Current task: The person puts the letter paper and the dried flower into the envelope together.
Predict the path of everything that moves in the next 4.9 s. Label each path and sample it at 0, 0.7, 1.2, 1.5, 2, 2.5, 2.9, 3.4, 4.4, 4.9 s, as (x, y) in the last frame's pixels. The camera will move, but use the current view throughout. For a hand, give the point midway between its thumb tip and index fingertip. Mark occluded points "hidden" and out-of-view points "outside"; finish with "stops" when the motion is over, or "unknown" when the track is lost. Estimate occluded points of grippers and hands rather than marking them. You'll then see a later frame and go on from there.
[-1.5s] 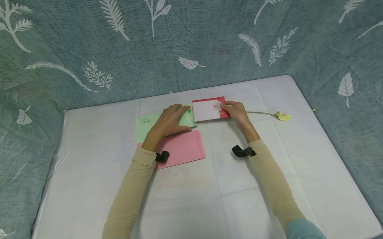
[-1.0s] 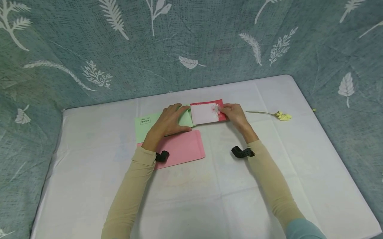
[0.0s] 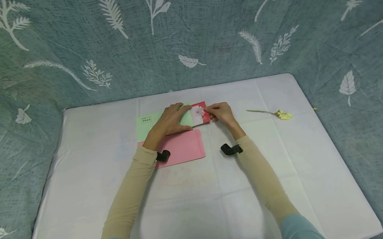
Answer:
yellow dried flower with stem: (278, 114) (278, 114) (278, 114) (278, 114) (278, 114) (278, 114) (278, 114) (278, 114) (273, 112) (258, 111)
right hand: (197, 109) (192, 113) (188, 114) (186, 115) (183, 116) (192, 110) (220, 103) (256, 100) (267, 115) (253, 113)

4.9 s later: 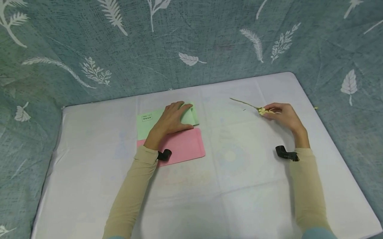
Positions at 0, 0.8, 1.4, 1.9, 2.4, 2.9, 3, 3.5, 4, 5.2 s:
yellow dried flower with stem: (260, 110) (221, 110) (208, 110) (199, 111) (193, 112) (193, 112) (193, 112) (192, 110) hidden hidden
right hand: (254, 112) (218, 111) (207, 112) (198, 113) (190, 112) (189, 113) (189, 112) (185, 110) stops

